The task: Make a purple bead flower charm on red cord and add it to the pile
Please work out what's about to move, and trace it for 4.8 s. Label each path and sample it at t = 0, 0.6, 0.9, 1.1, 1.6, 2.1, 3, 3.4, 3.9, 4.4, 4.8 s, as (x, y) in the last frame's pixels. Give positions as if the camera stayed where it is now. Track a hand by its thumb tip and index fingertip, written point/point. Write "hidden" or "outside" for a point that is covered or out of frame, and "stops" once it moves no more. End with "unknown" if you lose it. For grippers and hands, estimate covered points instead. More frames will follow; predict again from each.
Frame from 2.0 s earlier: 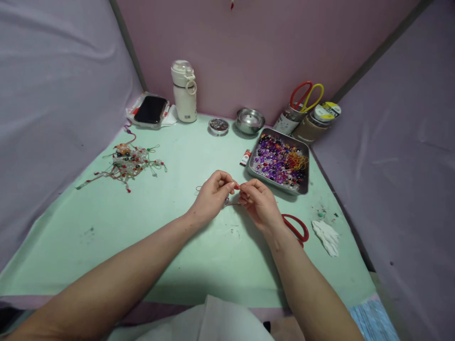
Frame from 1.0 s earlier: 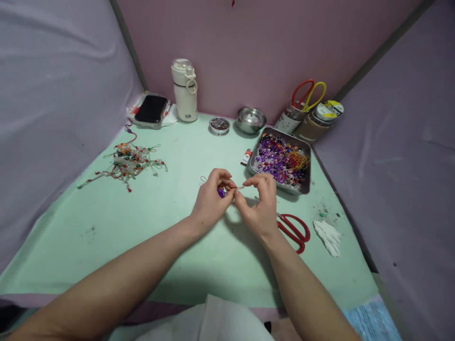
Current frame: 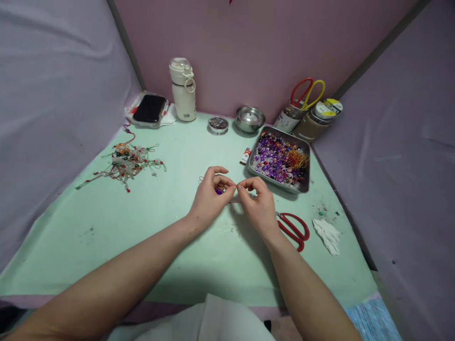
purple bead flower charm on red cord: (219, 191) (217, 190) (217, 191) (226, 196) (226, 196) (227, 197) (225, 197) (218, 192) (219, 193) (227, 200) (228, 199)

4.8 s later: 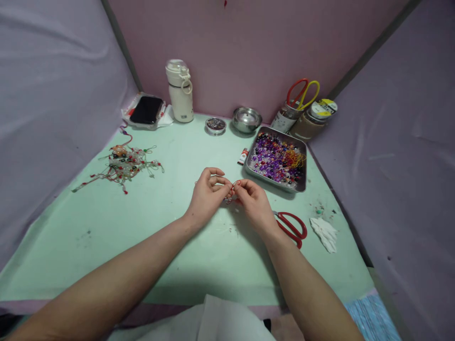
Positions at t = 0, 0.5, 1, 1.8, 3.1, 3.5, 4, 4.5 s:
left hand: (232, 185)/(223, 175) (232, 187)/(225, 178) (231, 184)/(222, 175) (232, 185)/(226, 176) (227, 184)/(231, 188) (223, 182)/(228, 185) stops

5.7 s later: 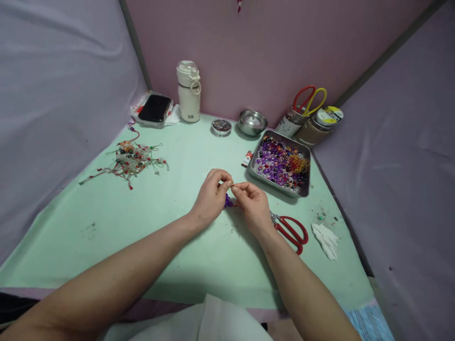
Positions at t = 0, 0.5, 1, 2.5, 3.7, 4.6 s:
purple bead flower charm on red cord: (227, 202) (225, 201) (222, 200) (233, 194) (216, 174) (211, 164)
left hand: (228, 182)/(231, 183) (224, 179)/(227, 181) (219, 168)/(221, 167) (226, 175)/(239, 163) (224, 162)/(210, 133) (220, 170)/(195, 118)
right hand: (233, 187)/(232, 189) (234, 186)/(234, 190) (243, 183)/(244, 184) (221, 205)/(225, 184) (228, 193)/(221, 199) (229, 192)/(221, 197)

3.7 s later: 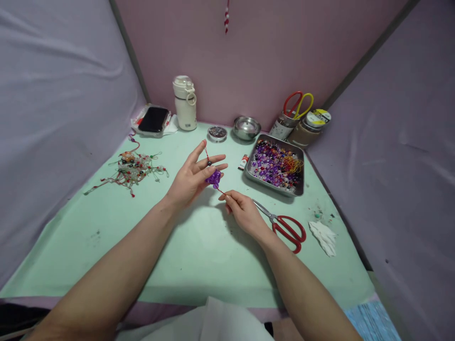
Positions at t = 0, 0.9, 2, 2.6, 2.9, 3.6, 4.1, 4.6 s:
purple bead flower charm on red cord: (213, 178) (208, 169) (214, 168) (210, 162) (209, 161) (207, 151) (181, 144) (56, 169)
left hand: (219, 167)/(206, 141) (216, 174)/(191, 128) (192, 145)/(199, 127) (198, 143)/(209, 110) (184, 121)/(202, 99) (180, 97)/(208, 58) unknown
right hand: (226, 196)/(219, 202) (226, 195)/(219, 200) (223, 198)/(216, 203) (224, 199)/(219, 206) (226, 199)/(220, 203) (227, 199)/(219, 202) (222, 206)/(216, 201) (217, 210)/(213, 210)

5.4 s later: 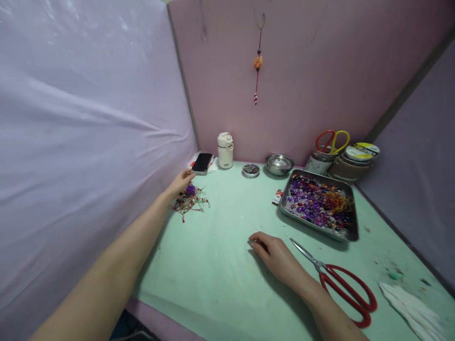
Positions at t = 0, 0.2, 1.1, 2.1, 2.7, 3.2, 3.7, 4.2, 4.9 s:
left hand: (196, 174)/(194, 172) (194, 175)/(191, 175) (260, 220)/(262, 222) (258, 222)/(262, 225) (258, 222)/(262, 226) (258, 222)/(262, 225) (258, 221)/(261, 224) (257, 221)/(261, 224) (251, 208)/(254, 208)
right hand: (254, 241)/(250, 245) (255, 241)/(250, 245) (280, 224)/(273, 221) (269, 170)/(270, 172) (260, 181)/(261, 178) (262, 178)/(260, 182) (265, 172)/(262, 176) (266, 169)/(263, 173) (266, 168)/(264, 171)

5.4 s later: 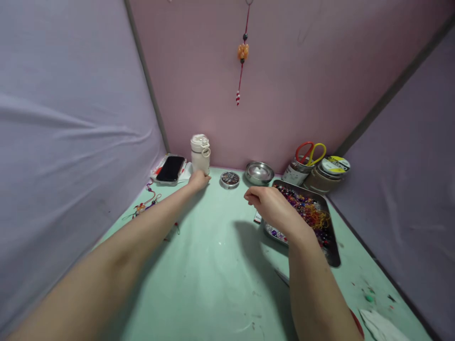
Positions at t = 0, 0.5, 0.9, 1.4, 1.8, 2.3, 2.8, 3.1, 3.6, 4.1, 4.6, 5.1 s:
left hand: (210, 177)/(209, 181) (219, 176)/(216, 173) (225, 166)/(221, 162) (247, 161)/(249, 162) (268, 173)/(270, 176) (233, 195)/(237, 182) (224, 188)/(229, 175) (218, 210)/(221, 212) (216, 235)/(219, 234) (220, 234)/(220, 236) (224, 236)/(226, 238) (223, 236)/(227, 239)
right hand: (251, 197)/(246, 204) (252, 203)/(248, 211) (245, 211)/(236, 214) (263, 186)/(262, 176) (269, 178)/(261, 179) (283, 194)/(278, 191) (272, 198)/(274, 199) (244, 230)/(249, 230) (211, 332)/(219, 320) (220, 254)/(226, 251) (219, 245)/(234, 241) (215, 256)/(227, 249)

